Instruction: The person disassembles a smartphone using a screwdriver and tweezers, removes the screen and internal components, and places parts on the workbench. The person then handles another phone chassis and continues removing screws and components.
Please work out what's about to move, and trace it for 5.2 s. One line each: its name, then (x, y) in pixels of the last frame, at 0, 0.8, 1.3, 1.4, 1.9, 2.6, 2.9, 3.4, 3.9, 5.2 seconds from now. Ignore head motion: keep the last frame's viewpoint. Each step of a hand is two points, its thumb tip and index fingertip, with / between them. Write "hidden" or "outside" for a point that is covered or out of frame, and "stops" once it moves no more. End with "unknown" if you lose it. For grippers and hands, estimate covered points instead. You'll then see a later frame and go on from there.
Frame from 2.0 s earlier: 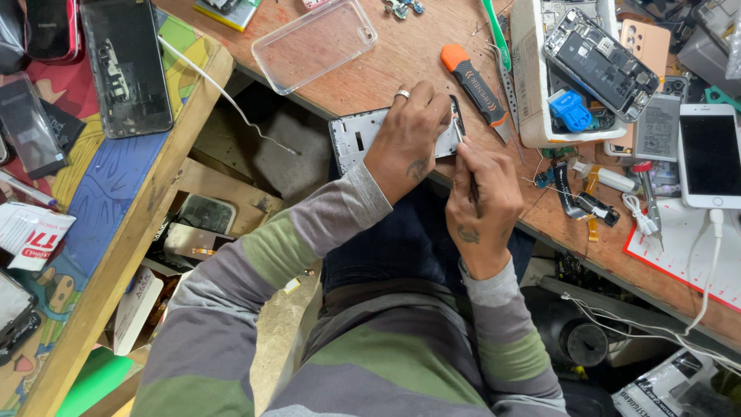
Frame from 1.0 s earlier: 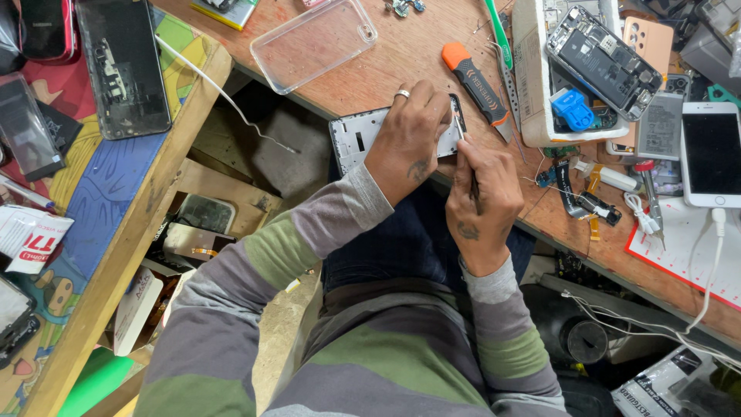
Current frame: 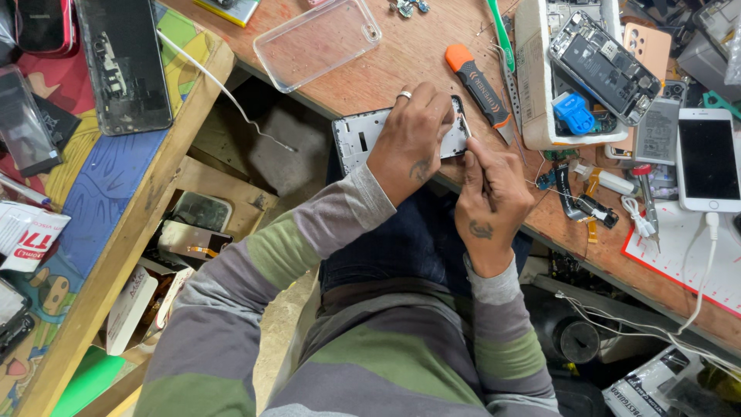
metal tweezers: (479, 168) (490, 170) (484, 164) (484, 164) (487, 154) (497, 150) (496, 156) (498, 156) (482, 156) (482, 160)
left hand: (446, 123)/(445, 118) (449, 105)/(443, 93) (450, 105)/(446, 94) (451, 106)/(445, 95) (439, 108)/(444, 95) (442, 113)/(448, 99) (454, 112)/(454, 104) (455, 105)/(446, 98) (439, 110)/(444, 96) (434, 110)/(441, 97)
right hand: (469, 154)/(474, 138) (480, 159)/(482, 143) (471, 152)/(475, 135) (471, 150)/(475, 134) (475, 141)/(476, 128) (489, 140)/(486, 127) (490, 145)/(485, 134) (491, 142)/(488, 131) (471, 141)/(474, 129) (470, 147)/(470, 130)

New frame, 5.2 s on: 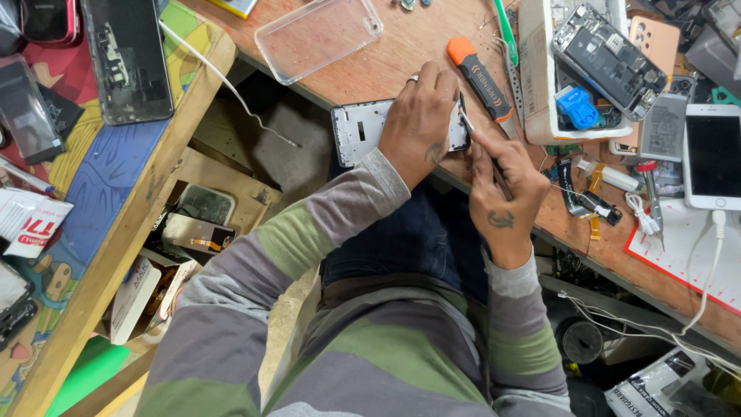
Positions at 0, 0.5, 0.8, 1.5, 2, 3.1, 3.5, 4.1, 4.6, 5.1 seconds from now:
left hand: (440, 107)/(448, 93) (449, 111)/(449, 95) (444, 112)/(449, 94) (441, 111)/(449, 99) (441, 114)/(449, 96) (442, 111)/(449, 97) (447, 110)/(449, 98) (466, 108)/(458, 103) (461, 100)/(454, 94) (455, 97)/(453, 92)
right hand: (476, 144)/(476, 128) (477, 143)/(477, 129) (478, 146)/(477, 133) (473, 148)/(475, 134) (467, 148)/(469, 132) (472, 147)/(474, 131) (478, 145)/(481, 127) (481, 147)/(486, 129) (491, 151)/(490, 137) (472, 152)/(475, 139)

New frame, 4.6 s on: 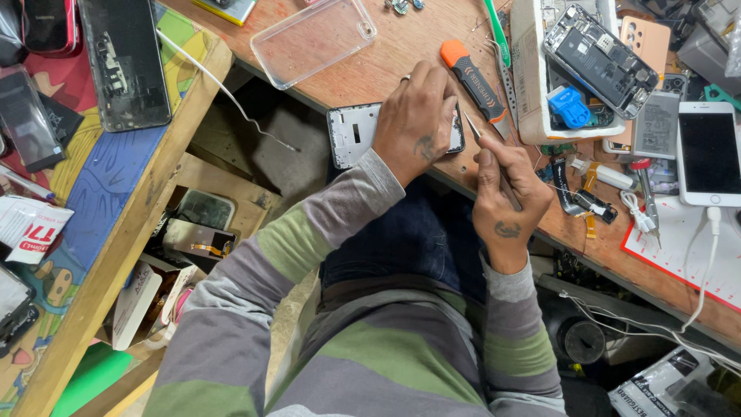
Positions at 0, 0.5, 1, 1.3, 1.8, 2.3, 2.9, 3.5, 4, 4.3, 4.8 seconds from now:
metal tweezers: (492, 162) (475, 162) (467, 161) (468, 163) (473, 162) (483, 160) (503, 161) (491, 161) (486, 157) (487, 156) (501, 147)
right hand: (484, 149)/(483, 136) (465, 151)/(467, 139) (457, 153)/(459, 140) (456, 152)/(459, 139) (463, 150)/(467, 136) (470, 148)/(471, 133) (495, 149)/(495, 134) (478, 150)/(481, 137) (470, 149)/(473, 134) (471, 149)/(473, 134) (494, 136)/(488, 125)

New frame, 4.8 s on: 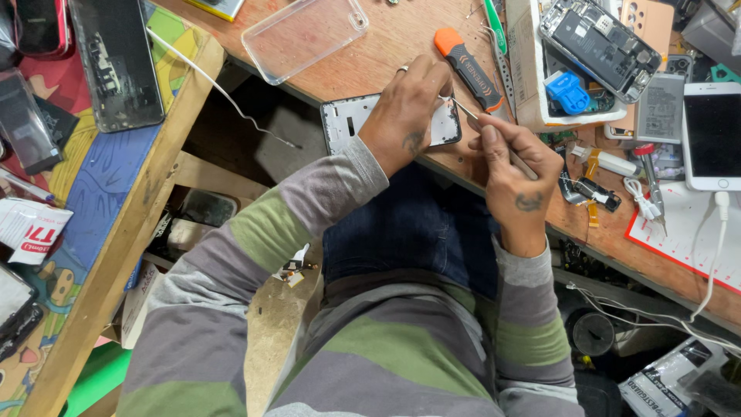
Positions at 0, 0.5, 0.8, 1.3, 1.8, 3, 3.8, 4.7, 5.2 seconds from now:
silver phone mid-frame with black rim: (391, 123) (390, 121) (391, 122) (392, 126) (394, 124) (396, 130) (401, 129) (391, 122) (296, 128)
metal tweezers: (496, 139) (503, 146) (502, 148) (484, 154) (500, 154) (481, 150) (506, 152) (513, 154) (481, 165)
left hand: (441, 103)/(445, 89) (446, 103)/(446, 93) (431, 113)/(445, 87) (444, 103)/(443, 92) (439, 106)/(447, 89) (451, 83)/(437, 76) (460, 104)/(429, 113) (383, 120)/(365, 118) (269, 160)/(262, 113)
right hand: (488, 128)/(482, 117) (501, 134)/(495, 125) (498, 134)/(492, 126) (472, 140)/(472, 129) (492, 141)/(491, 130) (469, 140)/(470, 126) (501, 141)/(502, 129) (511, 148)/(512, 133) (479, 164)/(483, 143)

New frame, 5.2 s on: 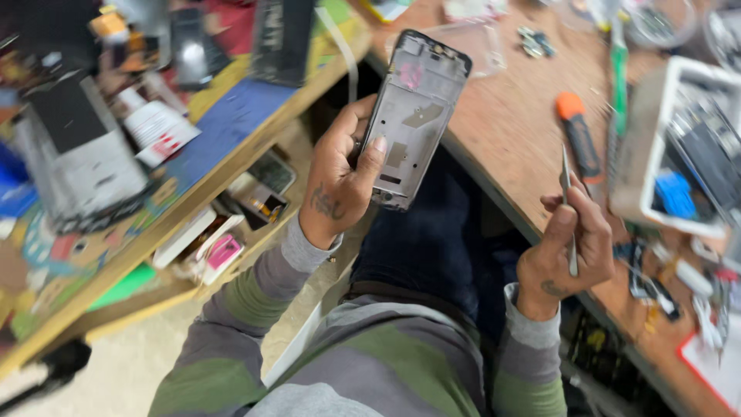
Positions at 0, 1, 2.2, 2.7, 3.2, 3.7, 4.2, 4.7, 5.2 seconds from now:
silver phone mid-frame with black rim: (412, 120) (25, 179) (41, 194) stops
metal tweezers: (568, 208) (311, 204) (483, 140) (506, 114) (515, 143) (494, 128) stops
phone display panel with orange flex cable: hidden outside hidden outside (371, 3) (416, 66) (468, 141) (453, 142) (469, 131)
left hand: (380, 141)/(388, 99) (79, 164)/(27, 144) unknown
right hand: (569, 207)/(577, 189) (377, 167)/(377, 152) (462, 166)/(488, 132) (455, 176)/(490, 132) (456, 193)/(483, 148) (475, 186)/(498, 153) (476, 168)/(489, 156) (457, 173)/(465, 165) (501, 152)/(498, 126)

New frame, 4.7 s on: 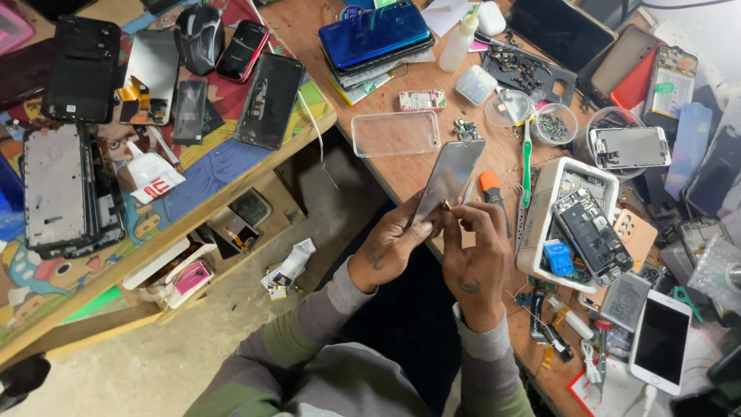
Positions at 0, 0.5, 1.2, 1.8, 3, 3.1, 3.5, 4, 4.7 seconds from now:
phone display panel with orange flex cable: (446, 191) (460, 185) (456, 200) (444, 196) (456, 174) (455, 174) (445, 179) (443, 177) (401, 196)
left hand: (428, 225)/(443, 191) (453, 222)/(465, 202) (456, 218)/(459, 214) (453, 199)/(451, 212) (435, 195)/(442, 180) (425, 187)/(429, 177) (389, 193)/(395, 193) (410, 223)/(407, 183) (373, 225)/(365, 218)
right hand: (448, 216)/(456, 210) (484, 204)/(484, 185) (479, 190)/(488, 177) (455, 211)/(473, 178) (484, 188)/(442, 164) (482, 184)/(436, 162) (455, 183)/(428, 162) (455, 178)/(427, 160) (388, 208)/(386, 198)

